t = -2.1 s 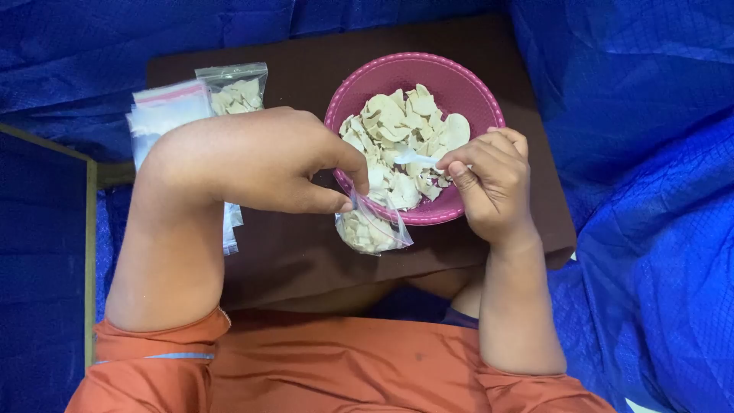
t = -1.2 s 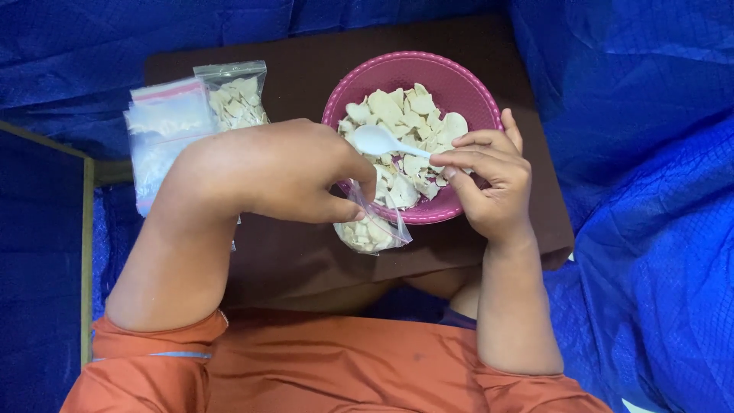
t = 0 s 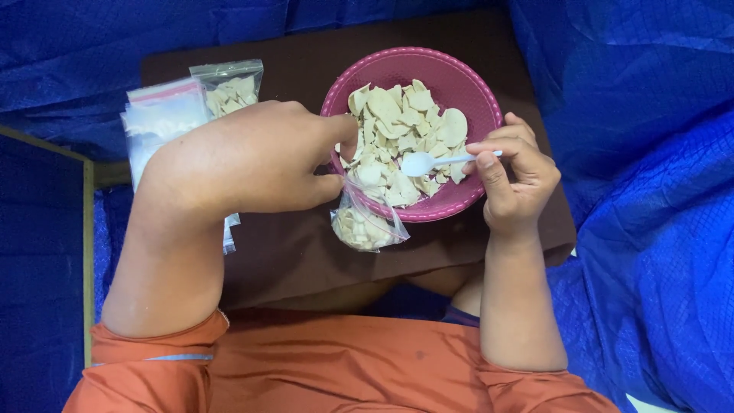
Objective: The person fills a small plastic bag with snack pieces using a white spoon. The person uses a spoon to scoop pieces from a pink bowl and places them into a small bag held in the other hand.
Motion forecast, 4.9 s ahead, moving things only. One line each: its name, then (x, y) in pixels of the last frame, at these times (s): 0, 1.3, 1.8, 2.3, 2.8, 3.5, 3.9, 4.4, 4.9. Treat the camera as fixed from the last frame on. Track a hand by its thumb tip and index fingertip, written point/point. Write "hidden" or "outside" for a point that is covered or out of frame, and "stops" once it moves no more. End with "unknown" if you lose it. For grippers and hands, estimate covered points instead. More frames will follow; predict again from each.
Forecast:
white plastic spoon: (440, 162) (411, 158) (416, 159) (416, 156) (413, 151) (420, 150) (424, 148) (431, 149) (437, 153)
right hand: (476, 148)/(470, 148) (447, 170)/(440, 165) (456, 165)/(449, 161) (442, 166)/(438, 157) (450, 162)/(448, 156) (468, 154)/(463, 147) (474, 151)/(469, 145) (484, 150)/(476, 146) (491, 158)/(485, 150)

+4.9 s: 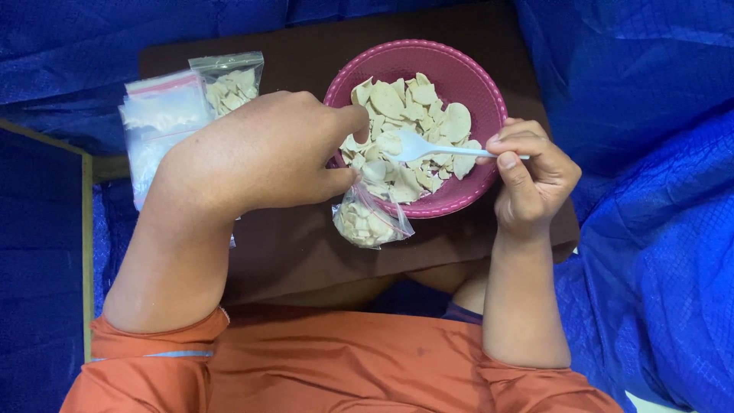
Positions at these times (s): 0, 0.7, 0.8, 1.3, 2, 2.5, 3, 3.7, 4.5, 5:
white plastic spoon: (442, 149) (449, 180) (449, 185) (444, 191) (468, 146) (472, 158) (468, 174) (446, 178) (422, 157) (419, 155)
left hand: (337, 173)/(342, 143) (330, 153)/(341, 136) (331, 157)/(343, 138) (331, 160)/(344, 140) (331, 152)/(341, 143) (321, 156)/(332, 145) (322, 153)/(304, 158) (326, 161)/(332, 142) stops
right hand: (497, 155)/(491, 147) (530, 194)/(522, 188) (526, 201)/(521, 194) (517, 220)/(513, 208) (537, 160)/(529, 149) (532, 148)/(513, 152) (546, 162)/(518, 165) (473, 179)/(466, 185) (437, 176)/(430, 172) (438, 176)/(425, 169)

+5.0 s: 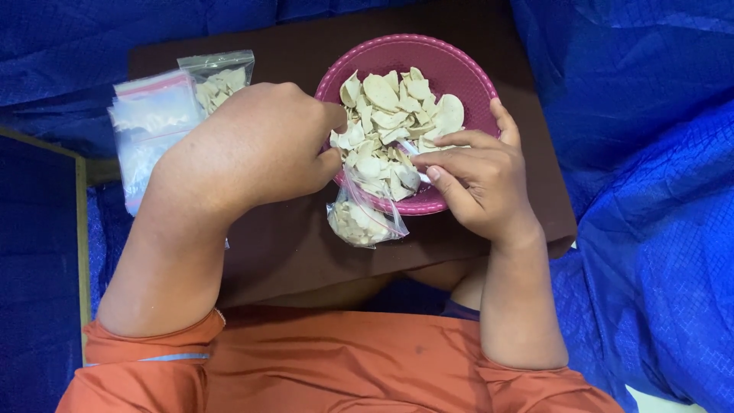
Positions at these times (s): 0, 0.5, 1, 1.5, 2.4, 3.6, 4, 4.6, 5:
white plastic spoon: (411, 150) (410, 147) (410, 147) (408, 140) (407, 138) (404, 132) stops
right hand: (430, 170)/(417, 164) (432, 166)/(420, 160) (439, 172)/(418, 160) (436, 166)/(418, 156) (436, 170)/(416, 154) (431, 167)/(418, 145) stops

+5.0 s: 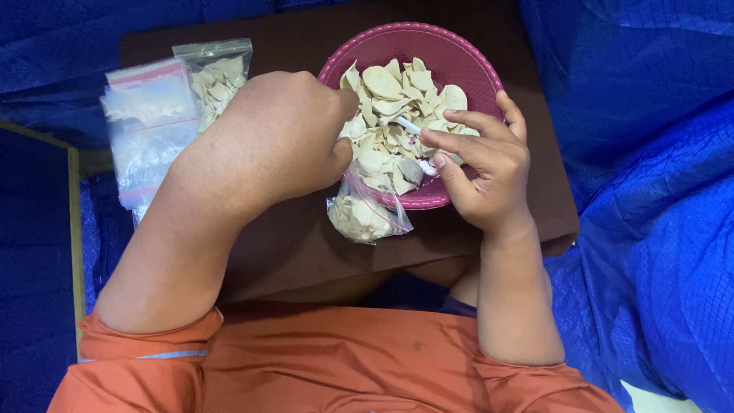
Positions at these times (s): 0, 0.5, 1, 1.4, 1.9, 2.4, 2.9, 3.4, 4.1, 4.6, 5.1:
white plastic spoon: (411, 125) (411, 126) (410, 126) (409, 127) (409, 127) (414, 133) (419, 145) (448, 132) (479, 137) stops
left hand: (327, 143)/(320, 122) (327, 143)/(322, 122) (329, 143)/(321, 124) (330, 143)/(322, 124) (328, 142)/(319, 126) (331, 143)/(320, 124) (330, 145)/(322, 123) (328, 146)/(321, 127) (331, 148)/(321, 127) (397, 220)/(330, 106) (424, 229)/(355, 136)
right hand: (437, 156)/(424, 141) (438, 158)/(426, 140) (436, 158)/(425, 140) (436, 159)/(424, 140) (435, 158)/(425, 141) (441, 155)/(435, 149) (446, 153)/(464, 158) (484, 136)/(479, 124) (552, 133)/(529, 131) (552, 120)/(530, 121) (557, 117)/(522, 121)

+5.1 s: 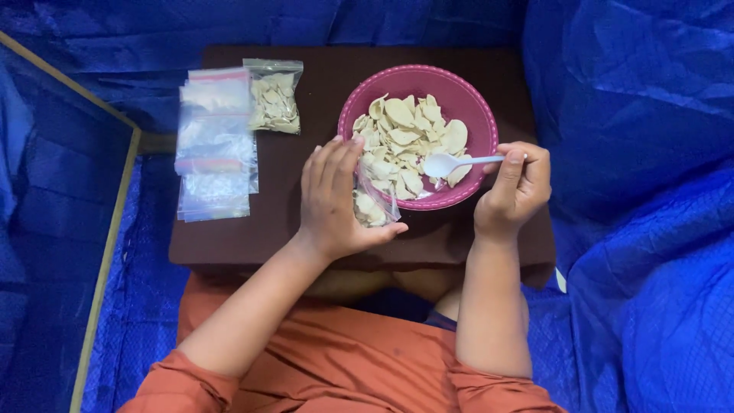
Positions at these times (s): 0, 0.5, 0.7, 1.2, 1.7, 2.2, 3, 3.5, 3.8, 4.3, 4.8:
white plastic spoon: (462, 162) (456, 163) (450, 162) (454, 161) (450, 148) (463, 139) (462, 166) (458, 170) (451, 167) (420, 156) (416, 144)
small open zip bag partly filled with snacks: (373, 202) (371, 197) (371, 200) (358, 201) (364, 200) stops
left hand: (410, 229)/(363, 140) (407, 215)/(362, 154) (405, 221)/(367, 163) (390, 212)/(359, 177) (399, 211)/(361, 175) (398, 215)/(362, 168) (400, 213)/(365, 168) stops
right hand: (523, 148)/(499, 150) (514, 146)/(490, 150) (506, 143)/(483, 148) (504, 141)/(483, 146) (504, 143)/(489, 139) (497, 145)/(493, 138) (497, 143)/(485, 149) (488, 145)/(477, 150) (474, 146)/(465, 156) (441, 156)/(436, 155) (455, 152)/(442, 149)

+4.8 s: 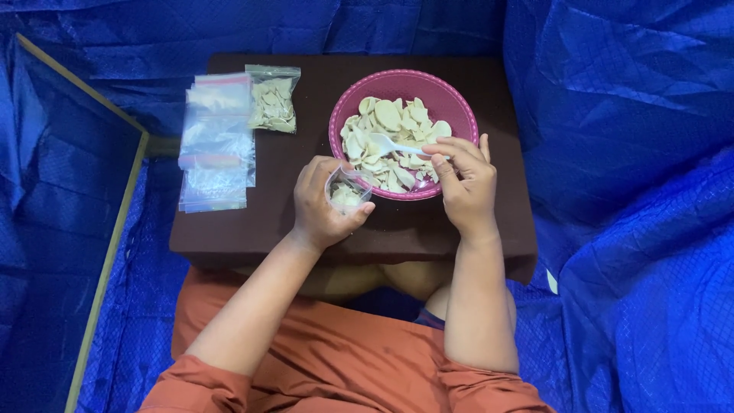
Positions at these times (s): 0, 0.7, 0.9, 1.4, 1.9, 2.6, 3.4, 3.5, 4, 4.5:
white plastic spoon: (399, 147) (418, 154) (421, 153) (420, 160) (410, 166) (444, 164) (411, 164) (405, 161) (398, 156) (400, 152)
right hand: (436, 153)/(424, 151) (471, 145)/(453, 148) (477, 147)/(458, 149) (475, 160)/(456, 160) (476, 183)/(458, 168) (480, 150)/(464, 154) (443, 151)/(429, 163) (435, 154)/(424, 162) (422, 165)/(412, 160) (427, 160)/(417, 157)

